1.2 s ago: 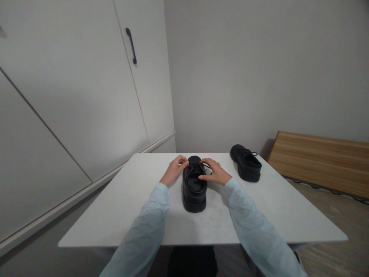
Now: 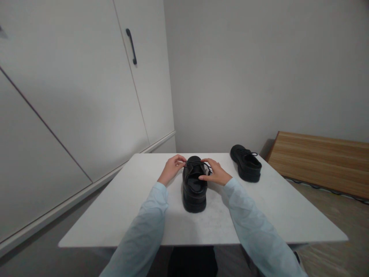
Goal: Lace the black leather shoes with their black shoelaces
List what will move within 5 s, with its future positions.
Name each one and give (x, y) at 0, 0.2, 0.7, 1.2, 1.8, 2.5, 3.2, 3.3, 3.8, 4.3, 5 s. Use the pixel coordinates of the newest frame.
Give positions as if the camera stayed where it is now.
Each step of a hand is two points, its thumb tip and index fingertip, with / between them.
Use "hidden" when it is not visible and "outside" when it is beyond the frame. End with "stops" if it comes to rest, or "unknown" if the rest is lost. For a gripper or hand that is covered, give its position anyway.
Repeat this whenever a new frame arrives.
left hand: (186, 163)/(186, 162) (186, 163)/(185, 162) (189, 168)/(187, 163) (185, 163)/(181, 161) (184, 159)/(177, 160) (184, 161)/(180, 160) (186, 162)/(183, 160) (186, 162)/(183, 160) (186, 162)/(183, 159) (187, 162)/(186, 161) (181, 157)/(181, 156)
right hand: (199, 178)/(200, 162) (198, 178)/(200, 162) (198, 178)/(200, 162) (199, 177)/(200, 162) (198, 177)/(201, 161) (202, 169)/(200, 163) (205, 170)/(204, 170) stops

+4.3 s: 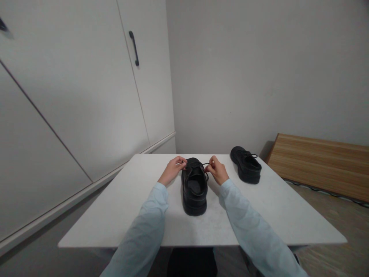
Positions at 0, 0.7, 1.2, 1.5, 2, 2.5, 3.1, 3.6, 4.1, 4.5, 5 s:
black shoelace: (199, 166) (194, 165) (193, 166) (194, 166) (188, 164) (183, 162) (178, 158) (186, 159) (199, 166) stops
left hand: (187, 164)/(186, 163) (181, 158)/(181, 157) (184, 163)/(183, 161) (187, 170)/(184, 163) (179, 161)/(176, 158) (174, 157)/(170, 155) (169, 153)/(164, 152) (183, 158)/(183, 155) (195, 166)/(197, 164) (196, 168)/(198, 165) (196, 169)/(198, 166)

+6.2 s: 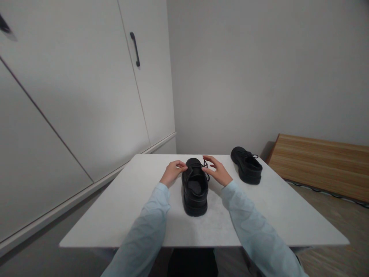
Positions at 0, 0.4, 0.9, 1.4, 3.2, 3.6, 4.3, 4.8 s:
black shoelace: (203, 165) (201, 167) (199, 167) (189, 160) (182, 160) (177, 159) (170, 163) (165, 166)
left hand: (187, 168)/(185, 167) (187, 167)/(186, 167) (186, 165)/(184, 166) (179, 156)/(178, 158) (174, 160)/(176, 161) (166, 153)/(166, 154) (154, 151)/(154, 154) (147, 151)/(145, 154)
right hand: (202, 168)/(202, 158) (199, 178)/(199, 164) (199, 176)/(200, 165) stops

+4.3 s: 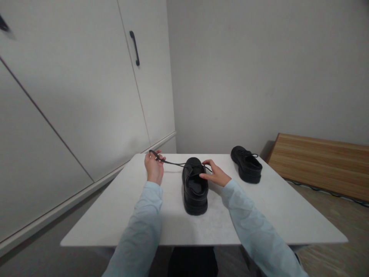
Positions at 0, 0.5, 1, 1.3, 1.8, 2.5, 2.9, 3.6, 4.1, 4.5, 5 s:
black shoelace: (170, 162) (165, 165) (173, 169) (179, 165) (177, 170) (173, 159) (171, 158) (171, 160) (177, 159) (167, 156) (154, 161)
left hand: (154, 150)/(154, 153) (147, 150)/(145, 153) (175, 154)/(177, 150) (187, 167)/(185, 163) (185, 164)/(182, 170) (168, 148)/(170, 155) (163, 147)/(166, 154) (172, 149)/(174, 155) (176, 164)/(178, 159) (166, 161)/(167, 156) (158, 164)/(157, 160)

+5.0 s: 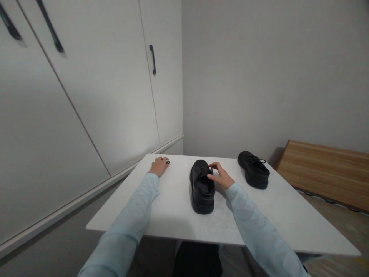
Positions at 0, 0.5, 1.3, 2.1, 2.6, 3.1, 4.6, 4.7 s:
left hand: (168, 164)/(167, 160) (168, 164)/(165, 161) (211, 181)/(211, 184) unknown

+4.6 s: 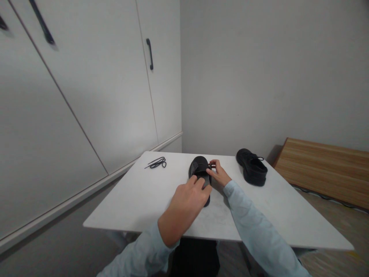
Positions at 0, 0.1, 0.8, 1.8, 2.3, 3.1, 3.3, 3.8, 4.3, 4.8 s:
gray insole: (204, 180) (203, 181) (200, 182) (195, 194) (185, 205) (190, 177) (184, 171) (162, 161) (158, 165) (159, 163)
left hand: (202, 193)/(204, 192) (202, 195)/(203, 195) (199, 175)/(197, 181) (192, 180)/(185, 175) (180, 191)/(175, 190) (184, 175)/(182, 175) (177, 169)/(176, 170) (157, 161)/(155, 160) (152, 166)/(151, 165) (159, 161)/(159, 157)

